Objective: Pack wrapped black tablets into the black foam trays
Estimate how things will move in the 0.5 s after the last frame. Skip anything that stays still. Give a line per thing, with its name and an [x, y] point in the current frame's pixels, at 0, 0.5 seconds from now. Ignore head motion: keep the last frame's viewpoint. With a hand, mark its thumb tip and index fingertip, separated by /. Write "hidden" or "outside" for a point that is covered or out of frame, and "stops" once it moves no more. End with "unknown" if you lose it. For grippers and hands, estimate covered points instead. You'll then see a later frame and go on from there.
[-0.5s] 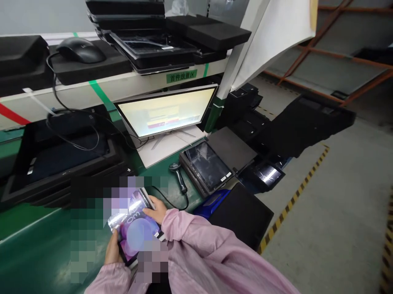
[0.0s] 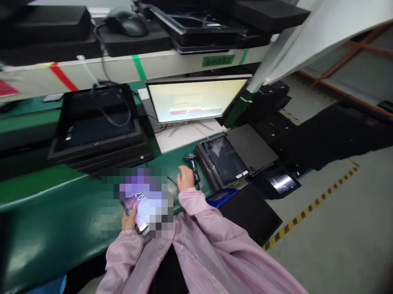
wrapped black tablet: [140, 204] [145, 196]
right hand: [179, 176]/[178, 168] [188, 165]/[192, 161]

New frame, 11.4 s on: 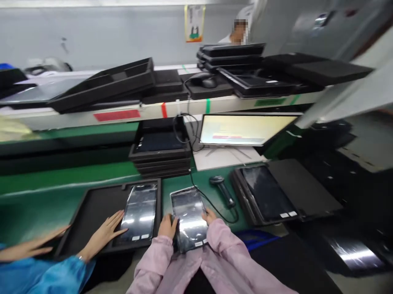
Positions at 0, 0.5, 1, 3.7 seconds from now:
wrapped black tablet: [190, 217] [192, 210] [198, 209] hidden
wrapped black tablet: [139, 212] [138, 211] [166, 203] [166, 206]
black foam tray: [111, 217] [115, 215] [141, 213] [145, 211]
left hand: [176, 216]/[172, 217] [162, 228]/[160, 222] [178, 214]/[184, 216] unknown
right hand: [200, 213]/[201, 211] [201, 207]/[202, 203] [210, 209]/[211, 205] [158, 195]/[159, 191]

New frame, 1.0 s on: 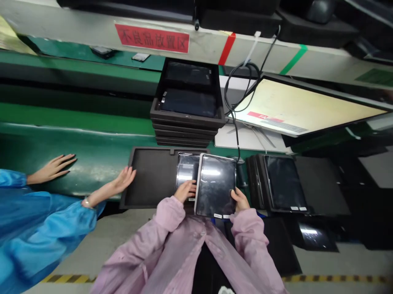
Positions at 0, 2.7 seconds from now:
right hand: [232, 191]/[230, 186] [185, 166]/[184, 161]

